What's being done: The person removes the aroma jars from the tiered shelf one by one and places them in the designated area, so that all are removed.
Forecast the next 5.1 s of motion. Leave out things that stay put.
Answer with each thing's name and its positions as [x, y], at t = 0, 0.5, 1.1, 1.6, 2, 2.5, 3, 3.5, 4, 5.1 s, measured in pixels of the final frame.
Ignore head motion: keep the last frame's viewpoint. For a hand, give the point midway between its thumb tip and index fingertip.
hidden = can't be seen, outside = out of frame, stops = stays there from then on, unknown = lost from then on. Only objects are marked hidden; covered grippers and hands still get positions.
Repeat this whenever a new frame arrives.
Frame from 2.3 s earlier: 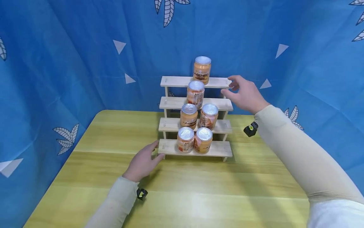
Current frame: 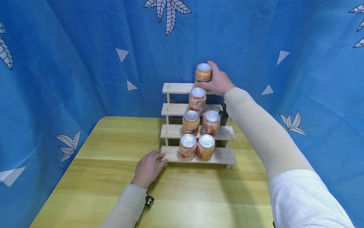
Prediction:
orange aroma can with silver lid: [204, 75] [207, 75] [227, 76] [246, 79] [251, 87] [250, 104] [243, 121] [239, 130] [238, 134] [235, 139]
right hand: [205, 73] [207, 72] [227, 71] [247, 74] [253, 82] [250, 100] [243, 118] [240, 127] [238, 131] [239, 127]

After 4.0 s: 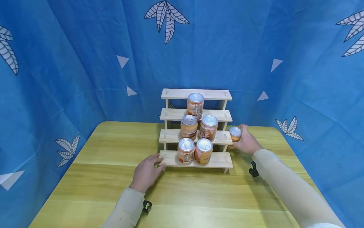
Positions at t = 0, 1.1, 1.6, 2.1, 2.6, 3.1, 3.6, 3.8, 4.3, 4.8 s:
right hand: [235, 134] [235, 130] [234, 118] [228, 111] [216, 105] [206, 102] [200, 102] [198, 101] [195, 100] [200, 99]

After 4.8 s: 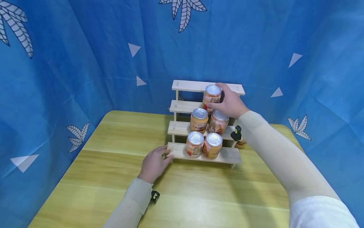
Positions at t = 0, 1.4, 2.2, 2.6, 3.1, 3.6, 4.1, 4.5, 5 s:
peach aroma can with silver lid: [212, 98] [250, 103] [262, 116] [266, 123] [266, 130] [263, 138] [261, 141] stops
right hand: [212, 93] [252, 97] [262, 110] [265, 117] [264, 125] [259, 132] [258, 136] [259, 134] [259, 127]

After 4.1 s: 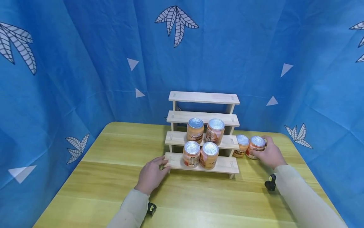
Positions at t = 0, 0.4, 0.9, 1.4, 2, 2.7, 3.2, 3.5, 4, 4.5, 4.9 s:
pinkish aroma can with silver lid: [215, 131] [215, 131] [215, 131] [215, 131] [215, 131] [215, 131] [215, 131] [216, 131] [226, 130] [245, 130] [257, 129]
right hand: [256, 143] [256, 141] [255, 134] [243, 131] [234, 129] [222, 128] [215, 127] [215, 127] [225, 126] [245, 125] [257, 124]

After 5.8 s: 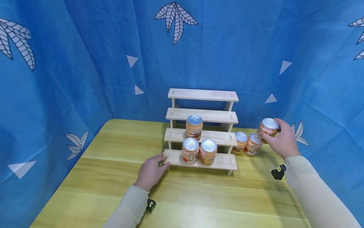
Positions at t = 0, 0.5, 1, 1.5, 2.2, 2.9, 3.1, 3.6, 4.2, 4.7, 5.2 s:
pinkish aroma can with silver lid: [267, 130] [274, 130] [273, 138] [272, 143] [270, 147] stops
right hand: [268, 125] [274, 125] [272, 134] [271, 139] [271, 141] [261, 130] [253, 128] [241, 127] [229, 126] [220, 126] [209, 124]

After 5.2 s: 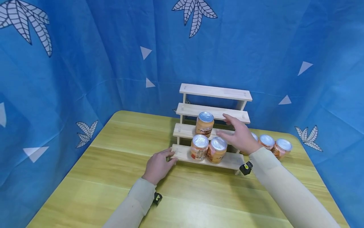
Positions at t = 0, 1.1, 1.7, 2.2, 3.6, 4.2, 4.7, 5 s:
orange aroma can with silver lid: [205, 124] [205, 124] [206, 124] [215, 123] [253, 125] [262, 134] [262, 140] [260, 145]
right hand: [220, 123] [205, 120] [205, 121] [215, 118] [253, 120] [262, 128] [263, 135] [260, 139]

